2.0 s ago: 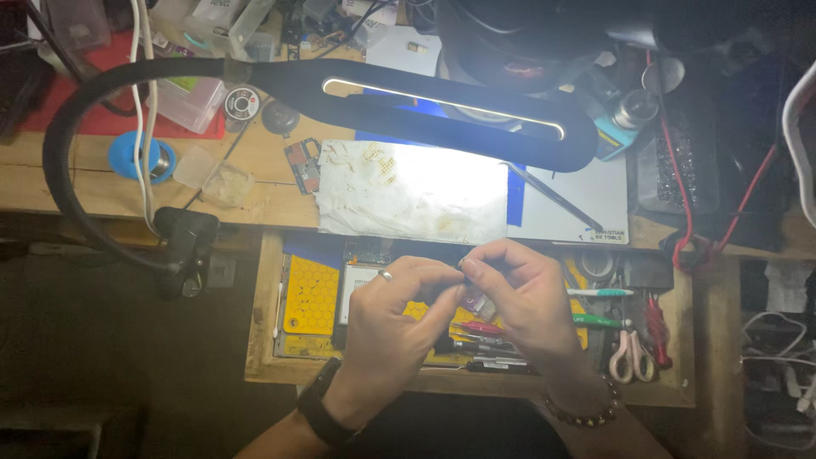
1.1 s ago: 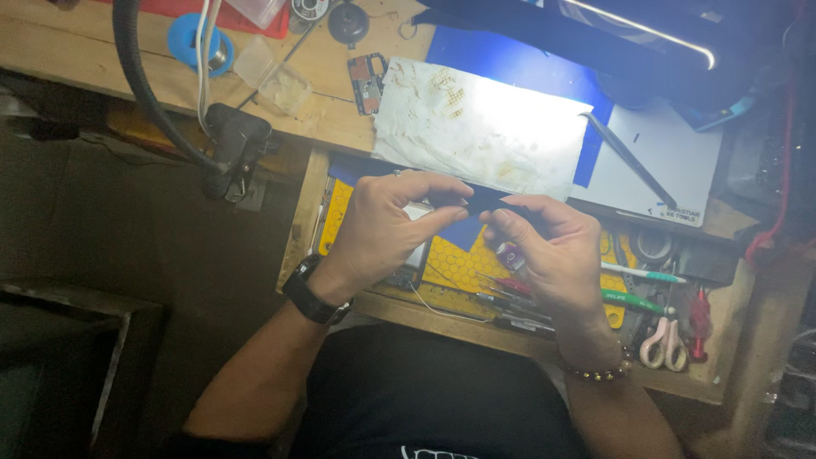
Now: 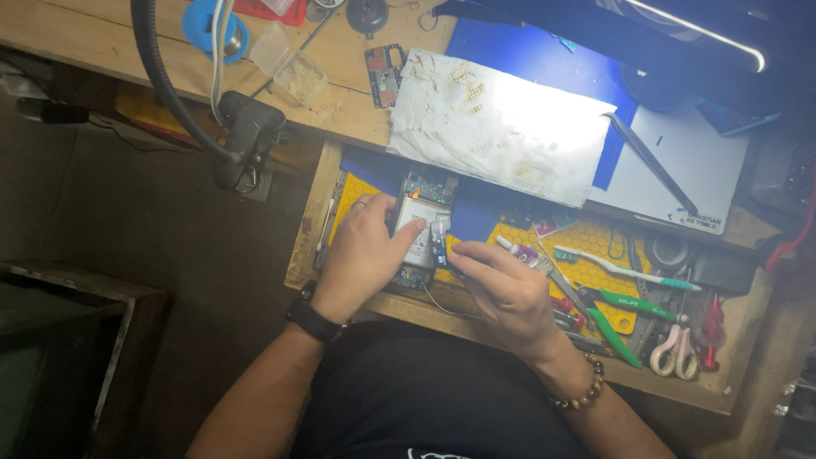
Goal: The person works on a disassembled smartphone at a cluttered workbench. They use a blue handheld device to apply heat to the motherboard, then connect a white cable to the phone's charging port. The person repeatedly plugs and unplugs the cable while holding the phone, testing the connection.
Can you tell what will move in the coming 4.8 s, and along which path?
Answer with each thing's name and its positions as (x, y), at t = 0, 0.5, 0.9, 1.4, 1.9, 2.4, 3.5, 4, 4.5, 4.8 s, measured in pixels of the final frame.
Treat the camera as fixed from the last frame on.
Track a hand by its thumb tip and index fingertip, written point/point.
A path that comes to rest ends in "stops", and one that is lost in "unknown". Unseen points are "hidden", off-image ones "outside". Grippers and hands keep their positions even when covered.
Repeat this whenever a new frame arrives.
opened smartphone: (421, 231) (406, 258) (426, 255) (436, 245) (447, 248) (538, 177) (525, 179) (526, 179) (527, 178) (534, 177)
black flex ribbon cable: (440, 242) (439, 258) (429, 267) (435, 269) (440, 270) (517, 207) (510, 209) (511, 209) (513, 200) (514, 201)
white and green toothbrush: (625, 272) (625, 272) (625, 272) (625, 272) (625, 272) (625, 272) (570, 139) (569, 135) (602, 125) (661, 183)
left hand: (423, 220)/(399, 205) (403, 247)/(400, 220) (425, 249)/(423, 218) (438, 252)/(430, 212) (447, 253)/(443, 210) (529, 194)/(530, 110) (529, 196)/(527, 85) (527, 196)/(528, 84) (527, 191)/(538, 103) (530, 193)/(543, 103)
right hand: (460, 273)/(456, 256) (459, 284)/(461, 266) (452, 307)/(446, 288) (465, 293)/(474, 259) (505, 233)/(515, 218) (677, 222)/(681, 220) (536, 153)/(538, 135) (529, 148)/(534, 136) (564, 146)/(570, 112) (622, 175)/(594, 135)

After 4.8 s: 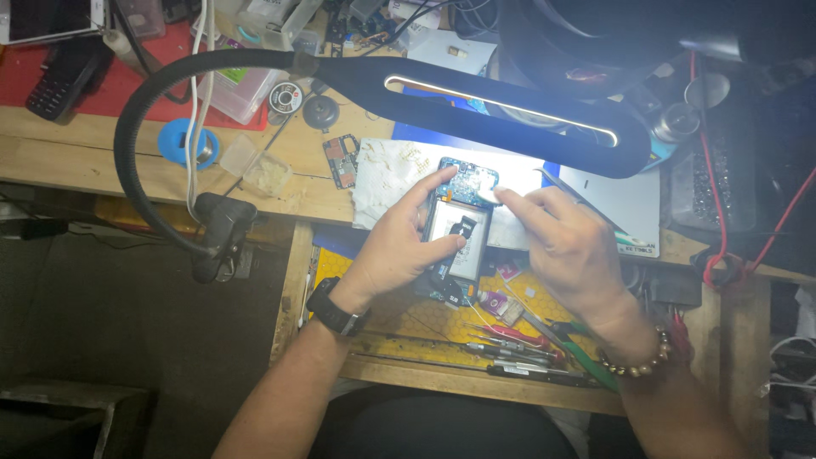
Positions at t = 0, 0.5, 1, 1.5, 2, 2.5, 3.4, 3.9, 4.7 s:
white and green toothbrush: (561, 219) (567, 213) (559, 210) (577, 214) (627, 255) (597, 287) (596, 299) stops
left hand: (462, 243)/(458, 170) (464, 244)/(460, 171) (463, 244)/(461, 170) (463, 242)/(461, 169) (460, 244)/(459, 170) (461, 245)/(465, 174) (461, 250)/(464, 181) (462, 235)/(462, 173) (453, 228)/(443, 165)
right hand: (529, 218)/(498, 191) (519, 232)/(479, 193) (505, 221)/(470, 191) (531, 234)/(493, 194) (575, 259)/(551, 233) (557, 289)/(559, 283) (508, 249)/(500, 225) (491, 257)/(475, 221) (491, 256)/(470, 219)

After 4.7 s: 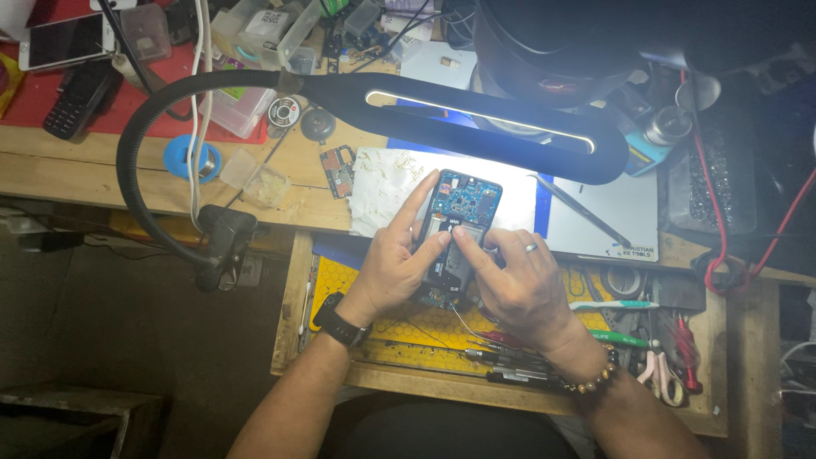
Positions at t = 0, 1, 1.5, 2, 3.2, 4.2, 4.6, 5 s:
opened smartphone: (456, 236) (454, 237) (451, 239) (451, 238) (450, 238) (442, 241) (439, 238) (445, 254)
black flex ribbon cable: (442, 260) (435, 258) (434, 260) (434, 262) (434, 263) (424, 261) (426, 257) (427, 270)
left hand: (444, 237)/(434, 173) (442, 236)/(437, 192) (439, 237)/(437, 190) (440, 238)/(437, 193) (439, 242)/(437, 194) (430, 239)/(414, 182) (431, 238)/(420, 177) (433, 249)/(427, 187)
right hand: (484, 264)/(460, 228) (485, 259)/(457, 220) (483, 260)/(454, 223) (481, 260)/(452, 221) (481, 262)/(461, 225) (407, 457)/(415, 437) (538, 379)/(537, 371) (580, 312)/(576, 297)

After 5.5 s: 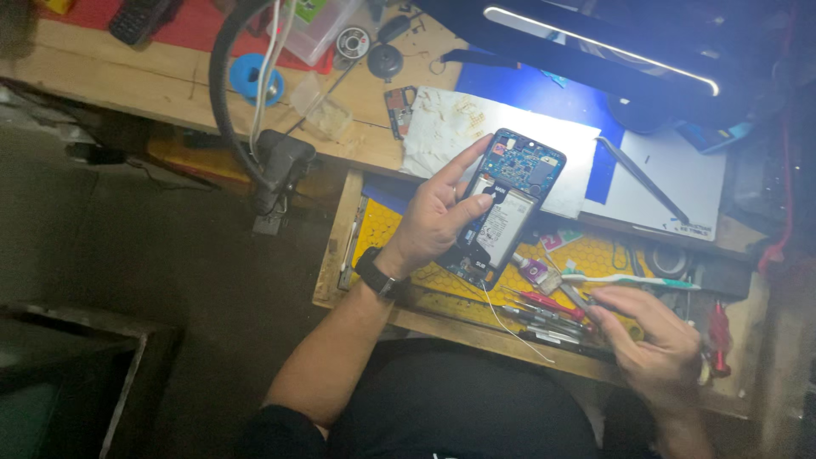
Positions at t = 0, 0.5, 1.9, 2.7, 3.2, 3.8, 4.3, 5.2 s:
opened smartphone: (505, 208) (463, 185) (452, 204) (493, 192) (505, 198) (500, 203) stops
black flex ribbon cable: (476, 226) (446, 209) (436, 219) (476, 209) (488, 218) (483, 223) stops
blue and yellow handheld device: hidden hidden hidden outside outside (599, 213) (581, 226) (582, 214)
left hand: (489, 199)/(491, 137) (463, 183)/(457, 124) (450, 198)/(454, 144) (487, 184)/(481, 122) (497, 195)/(484, 133) stops
right hand: (599, 309)/(600, 293) (554, 359)/(575, 335) (552, 389)/(575, 366) outside outside (556, 263)/(610, 180) (539, 266)/(603, 210) (548, 259)/(591, 218)

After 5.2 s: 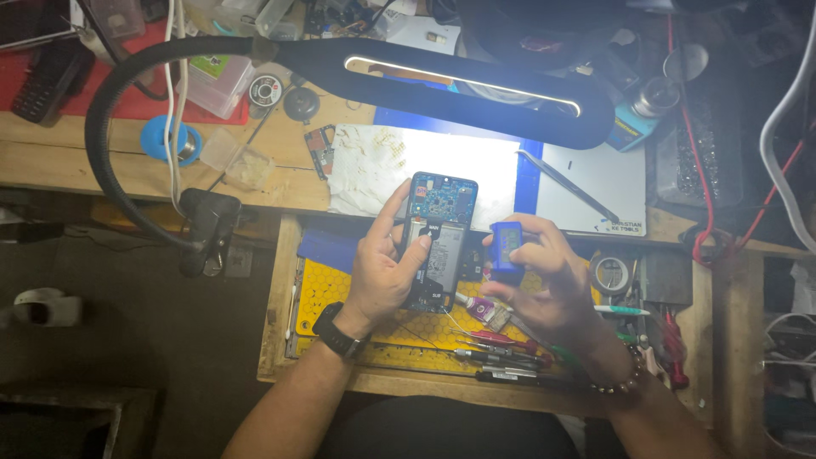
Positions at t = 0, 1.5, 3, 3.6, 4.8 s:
opened smartphone: (436, 242) (439, 244) (415, 229) stops
black flex ribbon cable: (421, 266) (422, 269) (404, 248) stops
blue and yellow handheld device: (506, 247) (500, 212) (460, 261) stops
left hand: (427, 239)/(408, 179) (428, 242)/(409, 181) (402, 225)/(374, 174) stops
right hand: (483, 294)/(513, 251) (483, 247)/(506, 199) (457, 300)/(452, 256) stops

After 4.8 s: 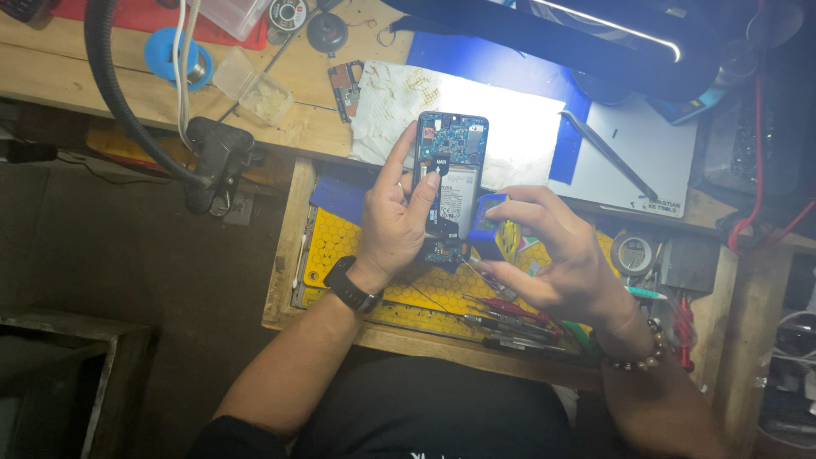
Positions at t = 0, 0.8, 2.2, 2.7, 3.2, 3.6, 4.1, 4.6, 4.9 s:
opened smartphone: (447, 189) (473, 165) (478, 126) (472, 127) stops
black flex ribbon cable: (433, 204) (457, 187) (471, 134) (463, 123) (478, 226) (472, 246) (471, 252) (472, 257) (464, 260)
blue and yellow handheld device: (496, 228) (566, 178) (564, 177) (565, 176) (581, 175) (544, 187) (542, 186) (549, 185) (533, 199)
left hand: (436, 177)/(414, 122) (465, 145)/(445, 84) (451, 173)/(478, 148) (463, 169)/(476, 155) (485, 192)/(484, 154) (479, 217)/(480, 191) (478, 217)/(485, 193) (481, 218)/(488, 193) (474, 218)/(485, 200)
right hand: (486, 268)/(493, 214) (535, 224)/(574, 171) (528, 222)/(564, 169) (534, 220)/(575, 165) (544, 228)/(590, 168) (519, 235)/(553, 177) (515, 235)/(547, 176) (517, 235)/(551, 176) (510, 243)/(541, 183)

